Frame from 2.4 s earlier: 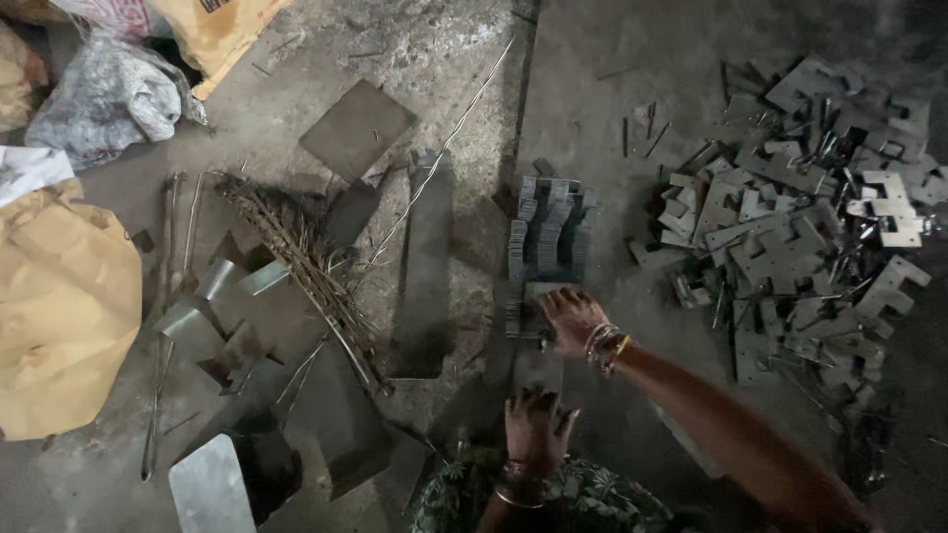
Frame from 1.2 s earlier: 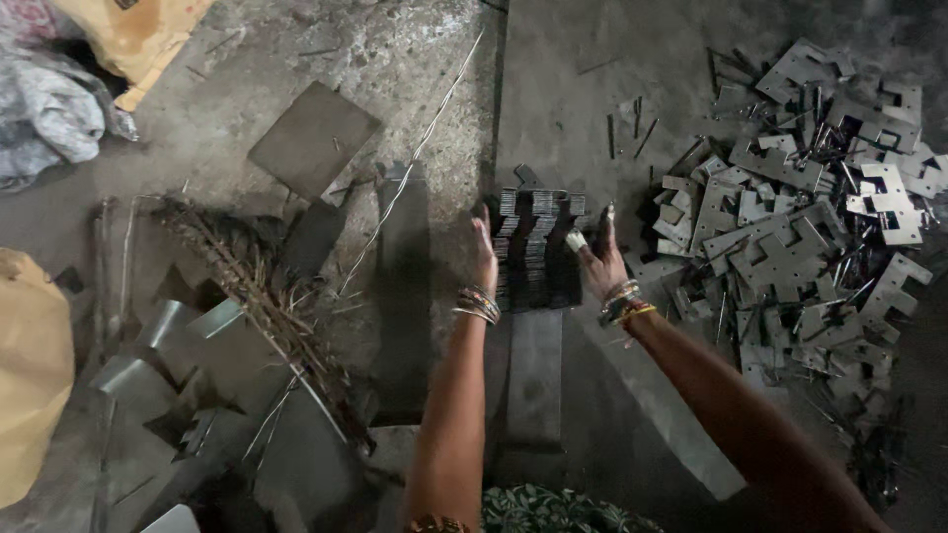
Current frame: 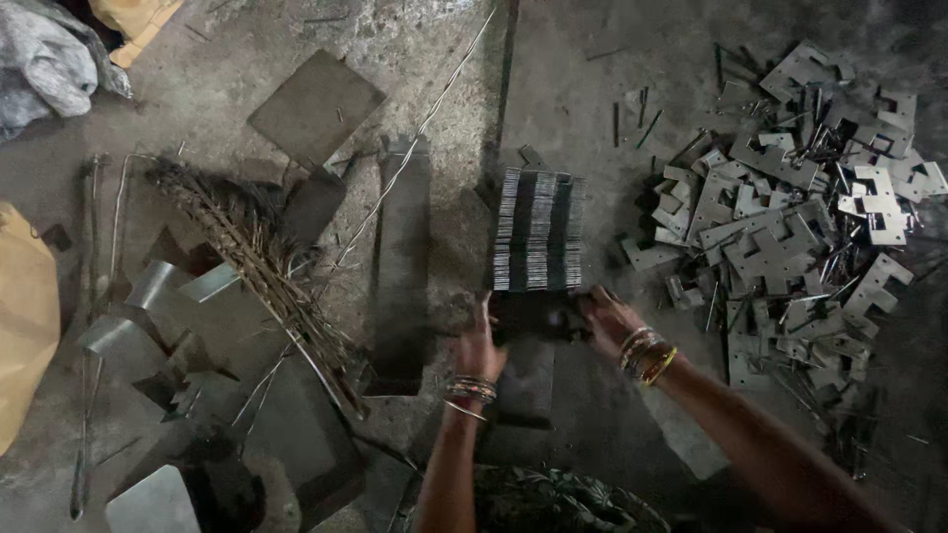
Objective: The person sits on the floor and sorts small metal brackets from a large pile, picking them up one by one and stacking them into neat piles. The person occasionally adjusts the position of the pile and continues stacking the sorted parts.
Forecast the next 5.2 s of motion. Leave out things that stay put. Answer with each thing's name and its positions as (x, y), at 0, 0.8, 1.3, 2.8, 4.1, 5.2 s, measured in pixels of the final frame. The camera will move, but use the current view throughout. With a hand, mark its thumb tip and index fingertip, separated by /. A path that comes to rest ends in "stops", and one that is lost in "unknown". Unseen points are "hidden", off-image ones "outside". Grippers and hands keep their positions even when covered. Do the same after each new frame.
long row of stacked E-shaped metal plates: (538, 231) (538, 231) (538, 231) (540, 228) (553, 254) (553, 254)
left hand: (500, 347)/(484, 290) (508, 335)/(486, 286) (492, 333)/(487, 279) (499, 304)/(494, 262) (518, 344)/(505, 321) (540, 362)/(536, 347)
right hand: (590, 323)/(581, 303) (583, 328)/(575, 303) (586, 327)/(583, 312) (573, 301)/(598, 254) outside outside

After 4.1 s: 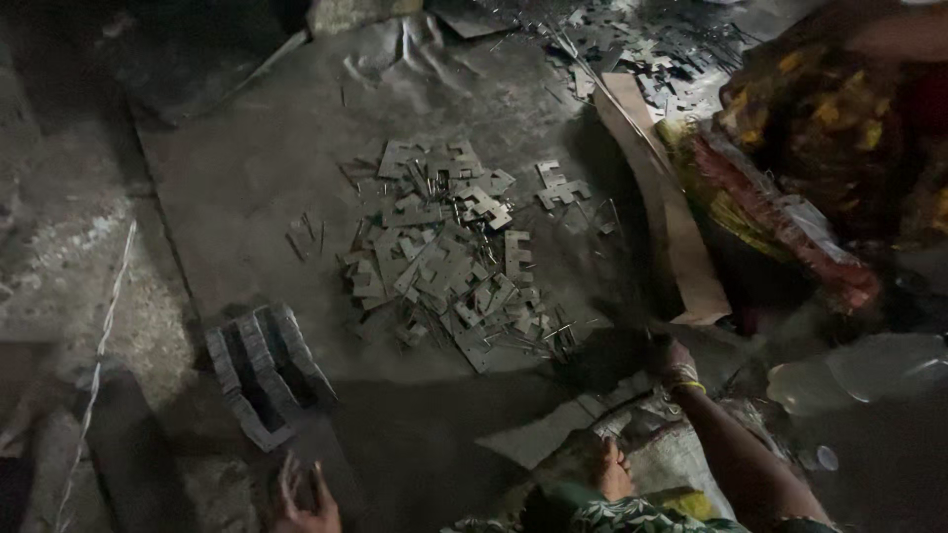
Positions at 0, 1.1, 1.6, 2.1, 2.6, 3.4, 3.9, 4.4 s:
thin metal wire tongs: hidden (603, 236) (602, 270) (646, 318) (627, 310) (512, 298) (524, 318) (466, 311)
left hand: (313, 464)/(288, 453) (338, 464)/(329, 454) (354, 442)/(348, 435) (358, 458)/(351, 450) (400, 470)/(389, 457) (395, 464)/(388, 455) (407, 461)/(398, 451) (402, 466)/(395, 457)
right hand: (637, 335)/(648, 332) (579, 271)/(588, 251) (601, 334)/(613, 309) (608, 369)/(637, 345) (605, 373)/(631, 356) (541, 340)/(536, 313) (568, 379)/(567, 353) (500, 328)/(495, 309)

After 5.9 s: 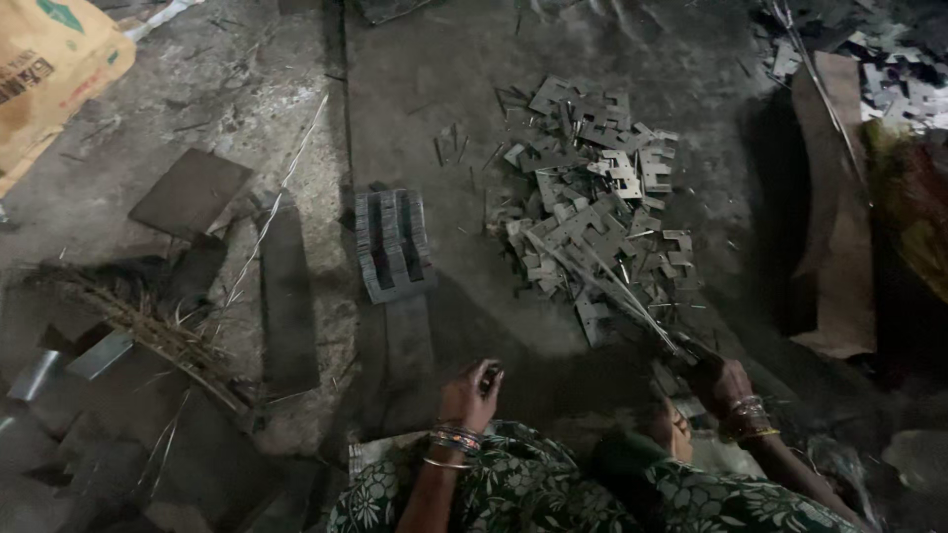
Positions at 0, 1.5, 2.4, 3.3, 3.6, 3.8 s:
thin metal wire tongs: (615, 299) (747, 233) (774, 284) stops
handful of E-shaped metal plates: hidden hidden (548, 348) (513, 358) stops
left hand: (501, 374)/(497, 364) (499, 375)/(491, 374) (515, 336)/(535, 348) (471, 333)/(486, 334) (474, 332)/(496, 337) (474, 335)/(495, 337)
right hand: (685, 364)/(683, 337) (691, 255)/(695, 255) (640, 366)/(628, 350) (598, 422)/(577, 388) (598, 422)/(576, 394) (607, 405)/(595, 389)

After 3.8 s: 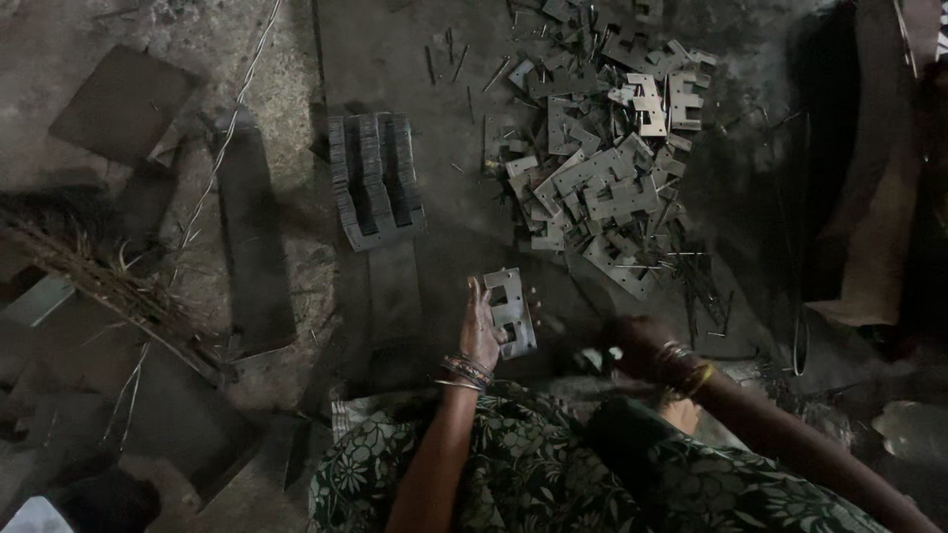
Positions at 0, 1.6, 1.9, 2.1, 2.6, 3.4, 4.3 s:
handful of E-shaped metal plates: (508, 312) (524, 310) (482, 318) (474, 304) (445, 315) (484, 320) (540, 328)
left hand: (467, 285)/(488, 284) (489, 303)/(484, 273) (422, 300)/(454, 275) (412, 311)/(414, 271) (372, 299)/(382, 270) (459, 319)/(467, 288) (544, 322)/(537, 290)
right hand: (602, 361)/(591, 343) (581, 285)/(582, 260) (616, 251)/(619, 230) (587, 235)/(587, 216) (316, 196)/(271, 149) (711, 175)/(711, 159) (629, 250)/(633, 239)

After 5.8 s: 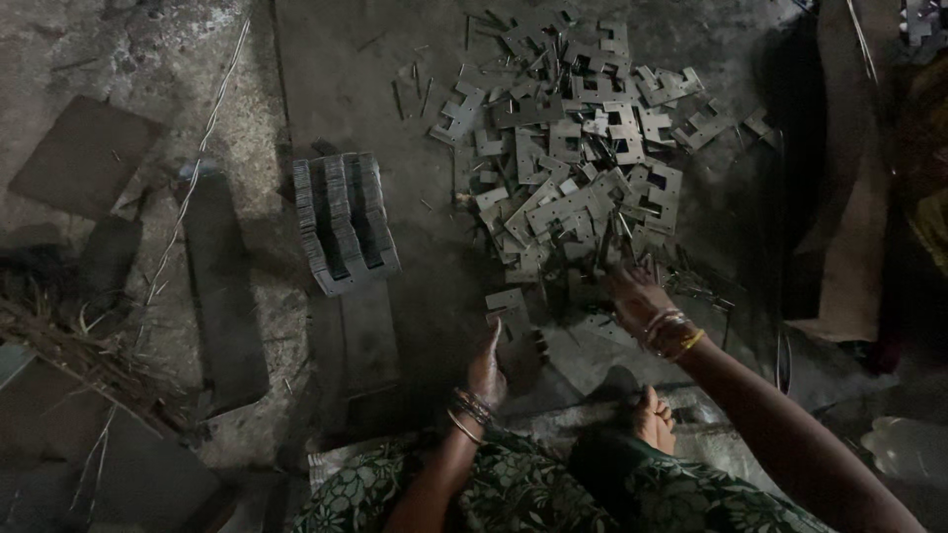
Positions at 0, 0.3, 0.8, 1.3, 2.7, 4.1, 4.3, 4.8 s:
left hand: (499, 339)/(505, 314) (492, 325)/(520, 320) (492, 370)/(487, 316) (504, 366)/(487, 314) (494, 328)/(488, 315) (503, 340)/(504, 318) (505, 340)/(508, 321) (491, 339)/(502, 319)
right hand: (616, 303)/(604, 274) (619, 293)/(611, 269) (652, 295)/(649, 259) (639, 309)/(624, 282) (620, 319)/(615, 291) (677, 292)/(668, 282) (659, 293)/(650, 283) (631, 273)/(633, 249)

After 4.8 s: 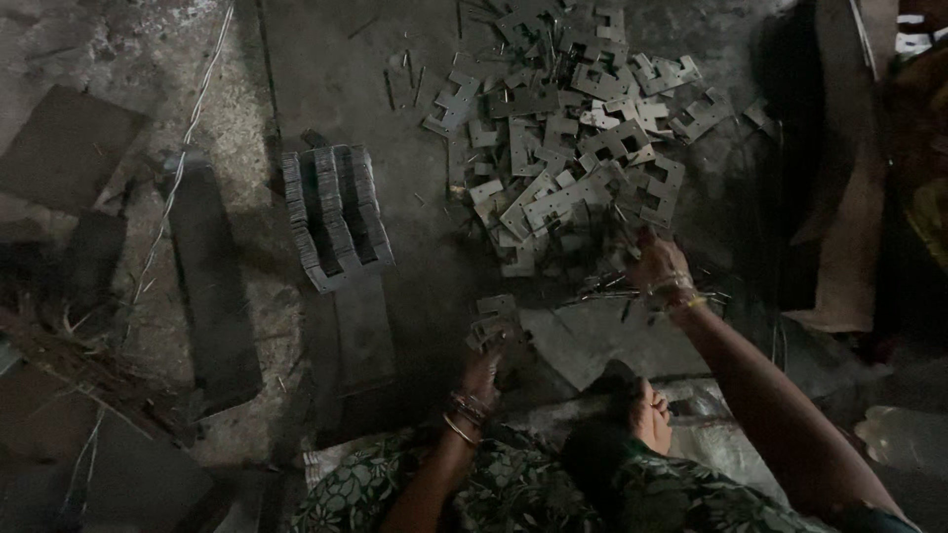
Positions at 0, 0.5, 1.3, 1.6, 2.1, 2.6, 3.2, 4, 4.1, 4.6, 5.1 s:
handful of E-shaped metal plates: (501, 335) (498, 337) (504, 340) (504, 339) (508, 341) (509, 342) (512, 341) (504, 361) (504, 362) (505, 367) (508, 343)
left hand: (487, 332)/(497, 312) (493, 340)/(498, 337) (492, 334)/(501, 322) (491, 334)/(500, 322) (483, 331)/(490, 319) (479, 334)/(483, 323) (488, 328)/(500, 312) (482, 343)/(480, 316) (483, 341)/(479, 318) (465, 340)/(475, 326) (473, 322)/(484, 305)
right hand: (626, 264)/(629, 240) (626, 250)/(630, 233) (638, 282)/(645, 255) (628, 294)/(627, 267) (615, 296)/(622, 271) (618, 271)/(623, 251) (600, 330)/(593, 313) (656, 315)/(659, 283) (658, 293)/(665, 262) (580, 216)/(562, 200) (590, 282)/(597, 249)

